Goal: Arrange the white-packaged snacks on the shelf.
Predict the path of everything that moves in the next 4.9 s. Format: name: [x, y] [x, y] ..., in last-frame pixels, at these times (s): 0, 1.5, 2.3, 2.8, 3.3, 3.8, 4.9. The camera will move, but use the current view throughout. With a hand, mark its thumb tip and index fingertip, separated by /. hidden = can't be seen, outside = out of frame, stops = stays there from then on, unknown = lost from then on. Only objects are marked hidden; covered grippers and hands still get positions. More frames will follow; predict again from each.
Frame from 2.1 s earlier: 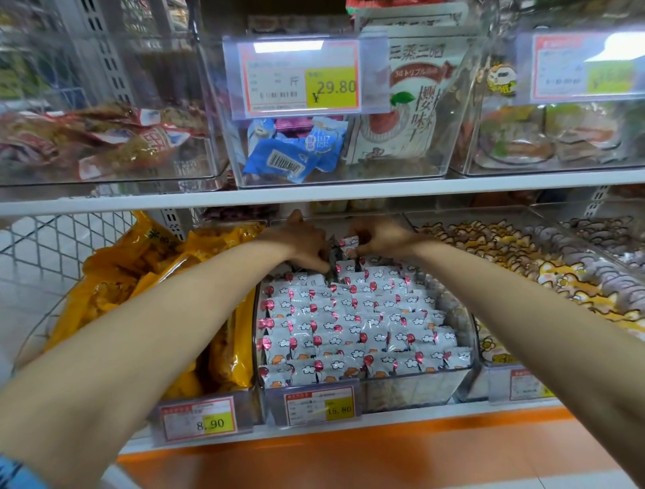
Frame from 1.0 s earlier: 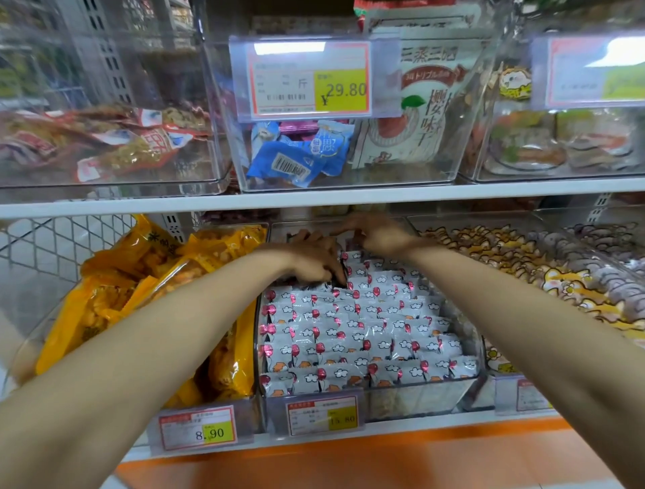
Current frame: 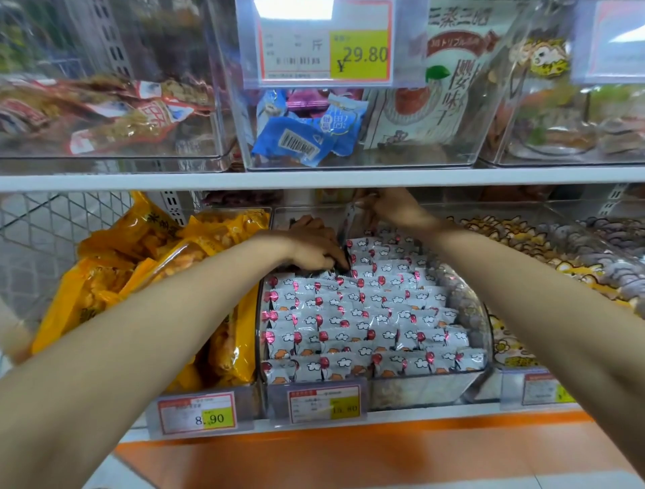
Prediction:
white snack packet: hidden hidden [314, 261] [311, 247] [320, 241] [362, 219] hidden
left hand: [336, 259]/[352, 267] [336, 261]/[353, 268] [332, 247]/[331, 226] [296, 277]/[296, 221] [312, 269]/[306, 209] [363, 257]/[347, 198] [315, 261]/[339, 246]
right hand: [358, 200]/[355, 203] [352, 218]/[350, 195] [362, 217]/[344, 213] [303, 258]/[314, 234] [317, 239]/[320, 217] [364, 217]/[375, 198] [365, 244]/[358, 232]

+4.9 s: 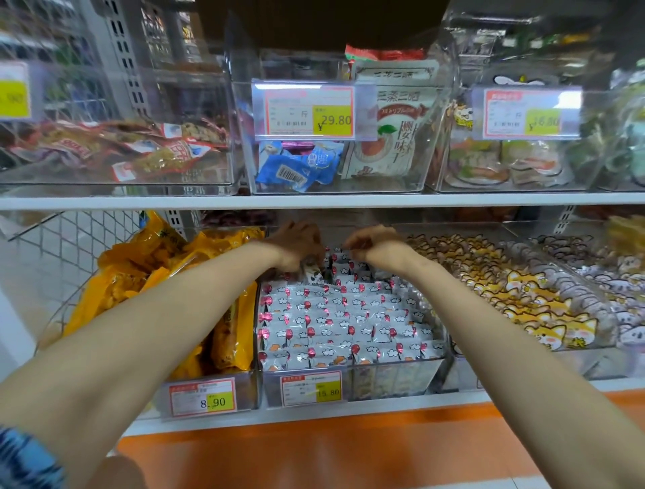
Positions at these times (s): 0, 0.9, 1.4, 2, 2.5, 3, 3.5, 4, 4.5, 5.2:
white snack packet: hidden [384, 236] [398, 247] [384, 235] [387, 231] [388, 242] [382, 248] stops
white snack packet: hidden hidden hidden [324, 265] [323, 258] [319, 239] [312, 239] [306, 282] [303, 292] hidden
left hand: [304, 272]/[325, 259] [332, 248]/[333, 220] [314, 268]/[314, 258] [326, 275]/[324, 254] [325, 265]/[326, 241] [324, 241]/[320, 219] [318, 244]/[314, 227] [307, 255]/[307, 251] [323, 313]/[331, 285] [338, 366]/[344, 295]
right hand: [346, 256]/[340, 246] [366, 240]/[371, 225] [389, 242]/[394, 227] [383, 236]/[385, 230] [386, 235]/[387, 236] [377, 249]/[385, 225] [335, 270]/[315, 273] [346, 270]/[333, 271] [336, 270]/[326, 264] [331, 267]/[324, 228]

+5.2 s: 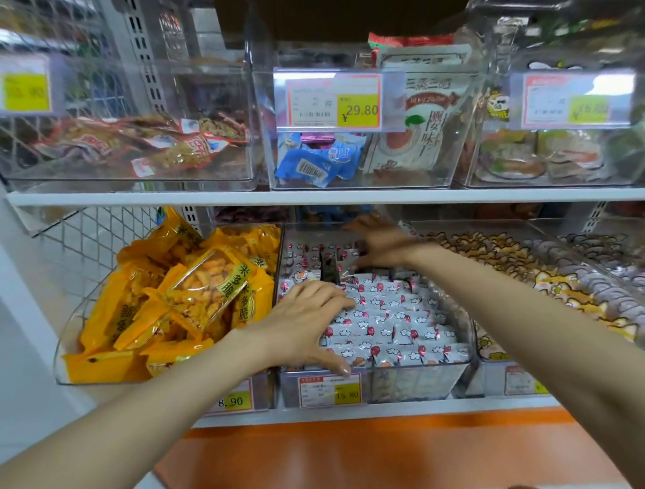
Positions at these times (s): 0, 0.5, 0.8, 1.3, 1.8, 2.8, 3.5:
left hand: [357, 368]/[363, 294] [357, 369]/[361, 291] [358, 371]/[361, 291] [367, 374]/[371, 296] [361, 391]/[376, 287] [364, 403]/[382, 309] [365, 405]/[381, 313]
right hand: [348, 266]/[341, 225] [381, 247]/[382, 216] [386, 245]/[385, 220] [388, 224]/[386, 217] [401, 206]/[397, 201] [436, 200]/[414, 213] [431, 256]/[423, 217]

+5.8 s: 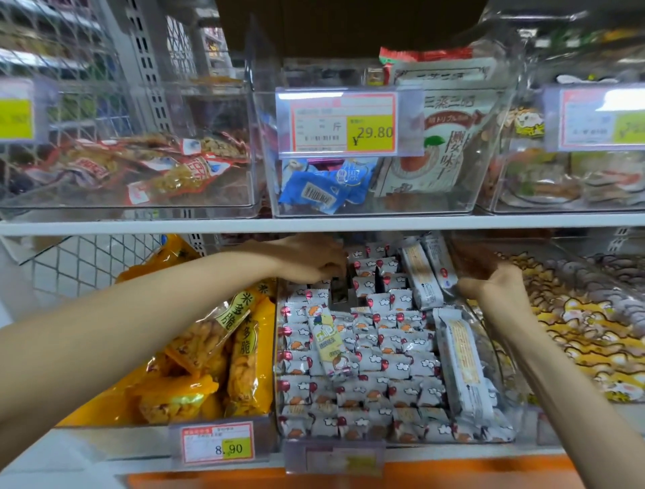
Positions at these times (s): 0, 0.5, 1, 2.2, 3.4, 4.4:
white snack packet: [463, 363] [463, 363] [463, 363] [448, 355] [400, 265] [337, 280]
white snack packet: [329, 341] [329, 341] [329, 341] [338, 283] hidden hidden
right hand: [448, 288]/[450, 249] [441, 285]/[434, 247] [395, 269]/[380, 252] [412, 337]/[424, 318] [395, 271]/[387, 254] [342, 281]/[334, 270]

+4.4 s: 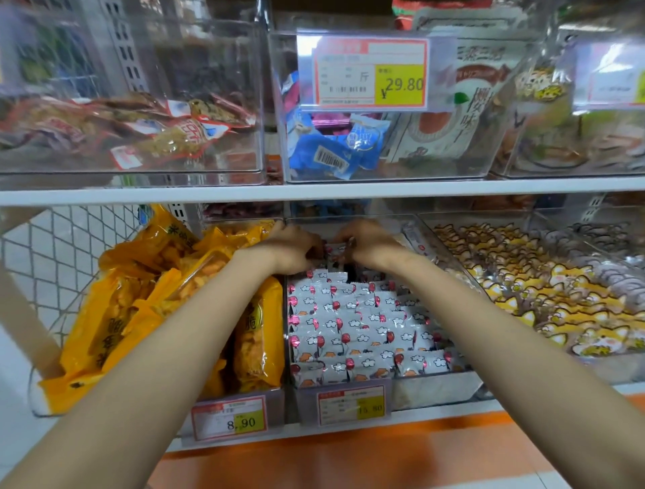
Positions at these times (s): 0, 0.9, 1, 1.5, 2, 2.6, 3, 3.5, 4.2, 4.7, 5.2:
white snack packet: hidden hidden hidden hidden hidden [409, 260] [411, 225] [388, 228] [373, 231] [317, 221] [344, 232]
white snack packet: [338, 254] [353, 256] [356, 255] hidden hidden hidden hidden hidden hidden hidden hidden
left hand: [319, 257]/[323, 247] [328, 262]/[338, 256] [339, 260]/[341, 250] [357, 281]/[358, 255] [363, 271]/[367, 253] [347, 252]/[354, 250] [329, 250]/[340, 253] [316, 260]/[352, 263] [357, 250]/[351, 226] [318, 226]/[303, 205] [339, 229]/[331, 207]
right hand: [340, 255]/[331, 244] [367, 249]/[355, 246] [371, 269]/[364, 264] [372, 273]/[365, 264] [378, 259]/[371, 256] [417, 287]/[389, 251] [424, 228]/[416, 214] [395, 226]/[400, 210] [391, 231]/[392, 215] [364, 255]/[354, 256] [386, 260]/[363, 257]

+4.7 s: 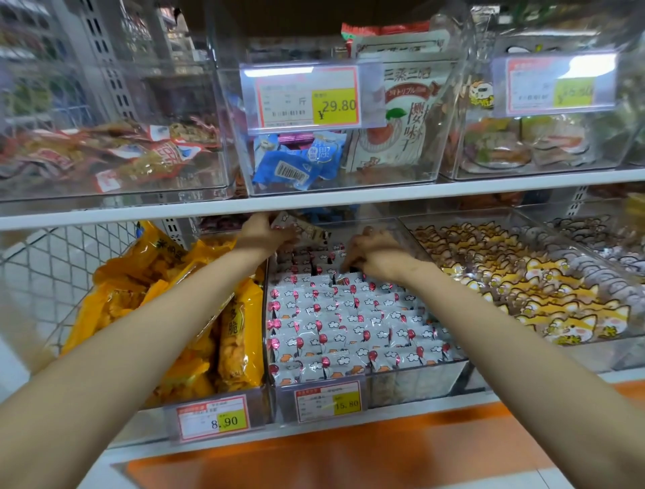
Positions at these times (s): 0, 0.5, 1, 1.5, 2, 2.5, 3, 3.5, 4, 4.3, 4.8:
white snack packet: [299, 229] [324, 238] [329, 247] [337, 259] hidden hidden hidden hidden hidden hidden hidden
white snack packet: hidden hidden hidden hidden [398, 248] [378, 238] [357, 248] [348, 247] [349, 250] [341, 259] [333, 275]
left hand: [299, 233]/[285, 214] [318, 235]/[311, 215] [327, 236]/[327, 223] [337, 265]/[338, 240] [332, 263]/[331, 265] [314, 253]/[316, 244] [345, 263]/[335, 253] [332, 262]/[326, 239] [317, 274]/[313, 271] stops
right hand: [345, 259]/[336, 261] [367, 262]/[346, 261] [372, 265]/[348, 262] [375, 252]/[357, 257] [388, 254]/[401, 238] [385, 241]/[379, 219] [373, 252]/[359, 220] [359, 256]/[349, 240] [349, 247]/[351, 223] [341, 257]/[341, 247] [335, 278]/[336, 275]

